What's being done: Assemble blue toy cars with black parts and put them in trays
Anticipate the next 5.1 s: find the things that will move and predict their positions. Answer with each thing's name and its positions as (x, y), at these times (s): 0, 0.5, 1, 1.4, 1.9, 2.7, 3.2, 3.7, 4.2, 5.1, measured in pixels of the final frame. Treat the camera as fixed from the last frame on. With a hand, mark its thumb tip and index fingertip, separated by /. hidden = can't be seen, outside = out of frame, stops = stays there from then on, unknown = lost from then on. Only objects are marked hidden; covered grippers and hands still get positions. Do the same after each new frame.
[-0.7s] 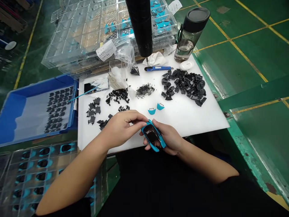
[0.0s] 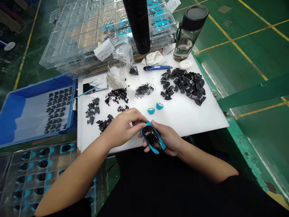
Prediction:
blue toy car body: (153, 137) (159, 127) (158, 128) (150, 133) (146, 133) (144, 134) (144, 133) (143, 134) (144, 134) (141, 134)
tiny black part: hidden hidden (123, 115) (125, 123) (117, 123) (118, 125) (121, 123) (137, 128) hidden hidden
left hand: (145, 123)/(148, 122) (114, 116)/(114, 117) (122, 118)/(124, 117) (123, 122)/(124, 119) (115, 124)/(116, 118) (118, 131)/(117, 128) (118, 131)/(123, 123) (132, 135)/(138, 130) (130, 135)/(139, 126) (134, 140)/(133, 115)
right hand: (149, 119)/(141, 128) (158, 111)/(146, 114) (159, 112)/(146, 115) (149, 117)/(136, 122) (145, 118)/(133, 122) (143, 119)/(132, 123) (143, 118)/(132, 123) (141, 119)/(130, 125) (141, 120)/(133, 128) (139, 144)/(133, 132)

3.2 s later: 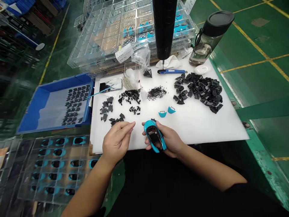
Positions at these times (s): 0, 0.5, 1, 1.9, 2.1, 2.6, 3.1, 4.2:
blue toy car body: (155, 136) (154, 137) (155, 136) (151, 137) (153, 136) (170, 129) stops
black electric screwdriver: (164, 24) (164, 24) (164, 24) (164, 24) (164, 24) (148, 31) (117, 44) (144, 63)
tiny black part: (134, 124) (148, 130) hidden hidden hidden hidden hidden hidden
left hand: (130, 131)/(136, 123) (143, 136)/(150, 132) (141, 136)/(152, 128) (145, 142)/(146, 117) (146, 142)/(149, 116) unknown
right hand: (154, 121)/(143, 124) (153, 122)/(142, 127) (152, 122)/(144, 129) (150, 146)/(145, 133) (152, 145)/(147, 133) (172, 121)/(166, 122) (172, 120)/(165, 121) (172, 119)/(164, 121)

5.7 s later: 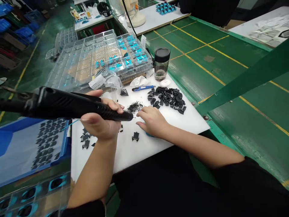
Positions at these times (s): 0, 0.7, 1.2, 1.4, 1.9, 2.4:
black electric screwdriver: (81, 107) (65, 106) (32, 112) (13, 114) (51, 100) (101, 47)
left hand: (82, 117)/(101, 92) (56, 124)/(94, 94) (23, 139)/(84, 93) unknown
right hand: (138, 123)/(138, 119) (134, 123)/(138, 123) (134, 124)/(137, 124) (134, 124)/(137, 124) (144, 131)/(143, 114) (153, 139)/(154, 127)

